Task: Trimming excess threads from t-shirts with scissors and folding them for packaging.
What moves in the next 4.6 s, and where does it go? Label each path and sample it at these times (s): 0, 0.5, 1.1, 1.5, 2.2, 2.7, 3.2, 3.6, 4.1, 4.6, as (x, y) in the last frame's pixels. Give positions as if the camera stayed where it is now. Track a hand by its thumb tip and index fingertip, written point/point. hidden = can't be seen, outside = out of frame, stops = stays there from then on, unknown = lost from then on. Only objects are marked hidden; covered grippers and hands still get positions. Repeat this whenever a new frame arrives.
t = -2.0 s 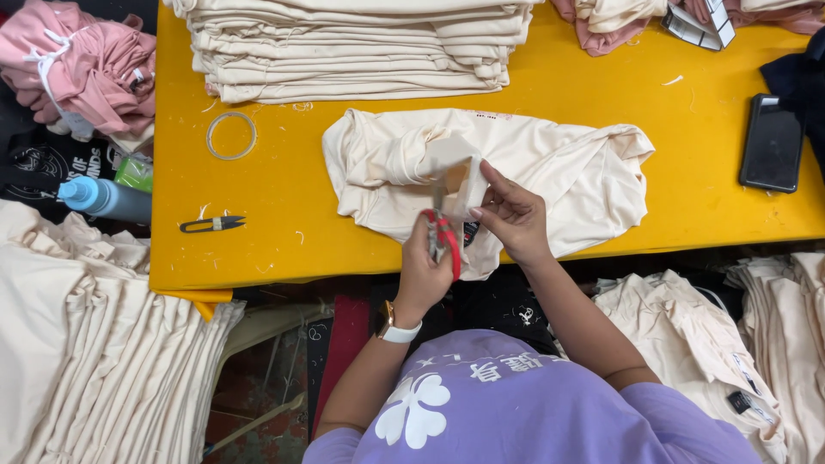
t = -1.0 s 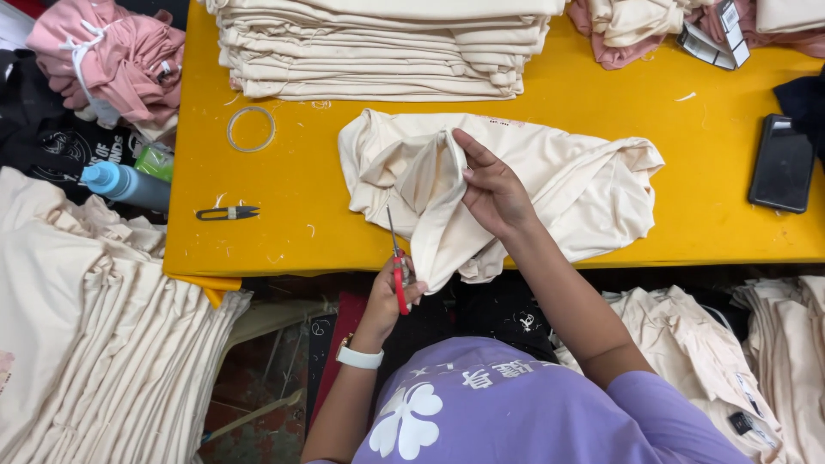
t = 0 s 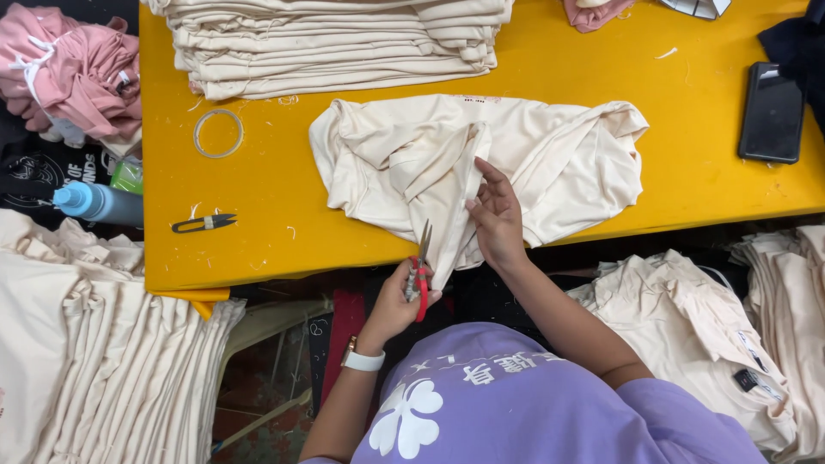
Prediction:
red-handled scissors: (421, 267) (445, 244) (451, 246) (458, 242) (466, 234) (447, 232) (447, 243) (456, 243) stops
left hand: (441, 294)/(430, 273) (444, 273)/(437, 249) (448, 279)/(448, 253) (455, 272)/(453, 246) (462, 267)/(462, 241) (449, 265)/(449, 233) (453, 272)/(444, 246) (457, 276)/(450, 249) (450, 275)/(448, 249) (457, 272)/(452, 245)
right hand: (467, 202)/(481, 160) (474, 213)/(497, 158) (473, 216)/(498, 163) (474, 215)/(496, 165) (478, 214)/(496, 166) (483, 205)/(487, 162) (484, 202)/(500, 147) (480, 211)/(503, 151) (487, 201)/(504, 155) (484, 207)/(504, 158)

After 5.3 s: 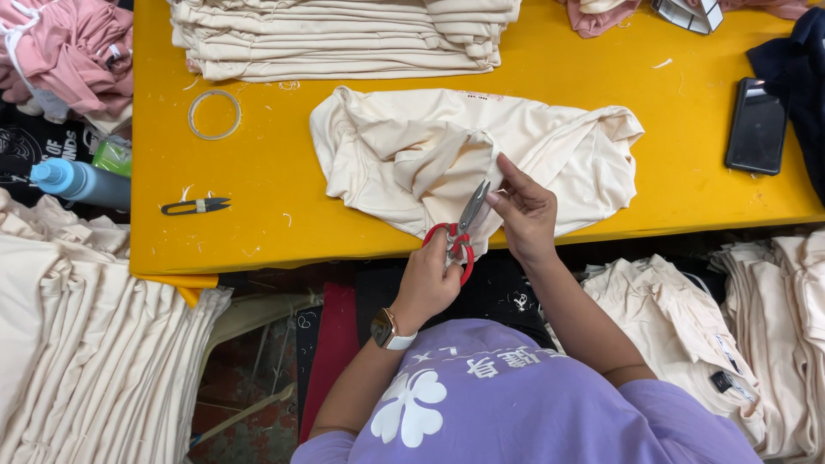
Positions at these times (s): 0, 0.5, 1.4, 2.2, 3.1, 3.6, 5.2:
red-handled scissors: (460, 232) (463, 229) (462, 232) (466, 223) (460, 217) (457, 217) (259, 152)
left hand: (453, 266)/(455, 240) (456, 262)/(458, 236) (456, 266)/(456, 242) (466, 261)/(463, 235) (466, 250)/(459, 218) (458, 251)/(454, 217) (314, 170)/(297, 148)
right hand: (485, 198)/(504, 157) (481, 203)/(501, 156) (483, 205)/(500, 162) (474, 216)/(496, 162) (472, 222)/(487, 178) (471, 219)/(482, 181) (699, 7)/outside

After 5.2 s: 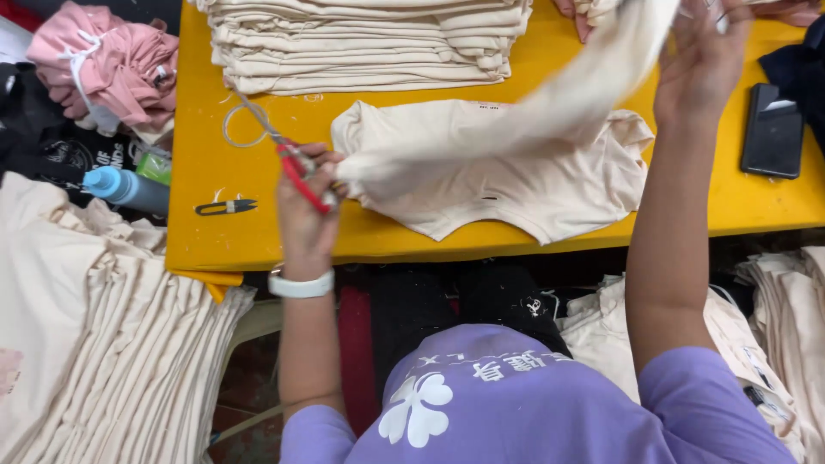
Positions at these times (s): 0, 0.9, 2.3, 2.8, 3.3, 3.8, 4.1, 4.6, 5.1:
red-handled scissors: (289, 155) (443, 175) (460, 192) (469, 211) (424, 208) (425, 202) (455, 182) (434, 223) (466, 242)
left hand: (337, 171)/(322, 151) (471, 193)/(451, 180) (472, 204)/(461, 188) (472, 230)/(466, 207) (395, 213)/(412, 196) (416, 215)/(416, 194) (461, 200)/(453, 180) (465, 233)/(449, 228) (484, 258)/(472, 249)
right hand: (703, 17)/(717, 6) (486, 195)/(513, 159) (493, 200)/(511, 167) (481, 204)/(485, 195) (502, 192)/(499, 193) (483, 212)/(482, 216) (501, 212)/(481, 218) (492, 198)/(497, 173) (495, 212)/(492, 186)

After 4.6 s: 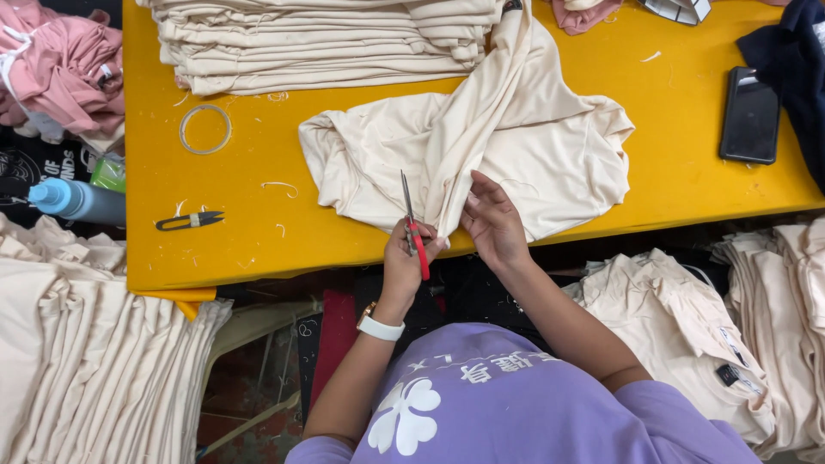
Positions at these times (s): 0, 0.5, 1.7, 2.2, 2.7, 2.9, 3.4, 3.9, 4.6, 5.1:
red-handled scissors: (412, 229) (446, 247) (455, 239) (463, 237) (465, 240) (465, 243) (468, 240) stops
left hand: (445, 239)/(428, 234) (466, 263)/(453, 254) (445, 270)/(447, 252) (454, 270)/(454, 249) (458, 274)/(458, 251) (455, 276)/(459, 260) (461, 273)/(463, 255) (466, 274)/(465, 252) (468, 271)/(467, 250) (466, 269)/(466, 245)
right hand: (471, 201)/(475, 175) (475, 214)/(471, 186) (482, 217)/(499, 179) (488, 217)/(505, 177) (490, 220)/(507, 179) (496, 215)/(510, 183) (493, 221)/(511, 179) (494, 220)/(513, 178) (493, 219)/(512, 175) (491, 213)/(508, 170)

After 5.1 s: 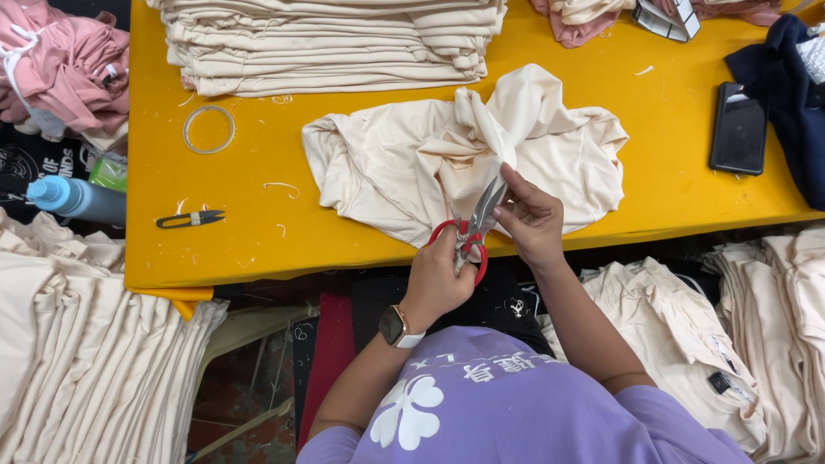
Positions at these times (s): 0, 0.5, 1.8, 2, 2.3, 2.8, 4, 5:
red-handled scissors: (470, 233) (471, 233) (473, 228) (453, 221) (429, 216) (398, 248) (367, 278) (457, 222)
cream t-shirt with small red print: (472, 157) (470, 157) (469, 158) (469, 159) (468, 162) (465, 169) stops
left hand: (465, 266)/(465, 242) (461, 265)/(463, 247) (469, 259)/(470, 234) (461, 248)/(460, 220) (455, 230)/(438, 214) (421, 263)/(411, 251) (380, 300)/(378, 286) (452, 254)/(448, 231)
right hand: (490, 211)/(508, 168) (505, 199)/(510, 173) (491, 209)/(509, 162) (482, 216)/(500, 165) (479, 223)/(478, 178) (485, 177)/(481, 133) (499, 166)/(511, 118) (489, 197)/(516, 151)

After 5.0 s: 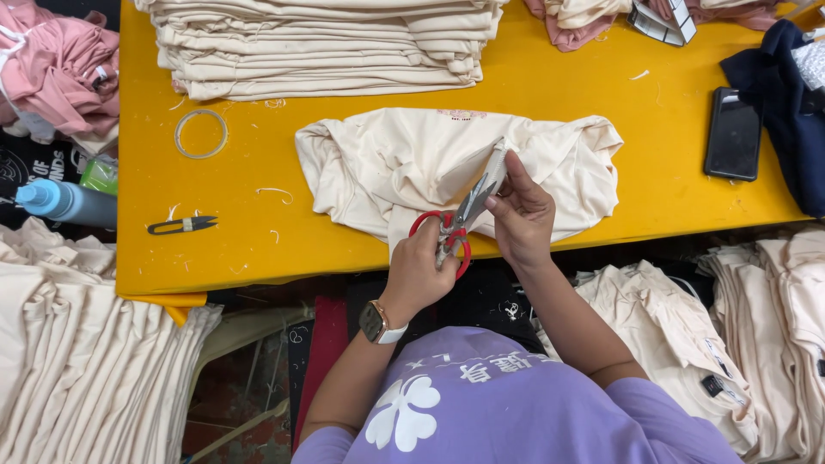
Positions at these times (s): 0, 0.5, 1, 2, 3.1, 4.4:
red-handled scissors: (454, 227) (459, 228) (464, 226) (252, 203) (249, 210) (450, 250)
left hand: (449, 258)/(445, 235) (455, 259)/(454, 236) (460, 257)/(459, 231) (249, 220)/(235, 213) (245, 238)/(230, 228) (442, 280)/(441, 253)
right hand: (486, 201)/(513, 155) (482, 202)/(510, 160) (478, 207)/(505, 165) (511, 163)/(528, 120) (466, 221)/(484, 187) (474, 223)/(494, 179)

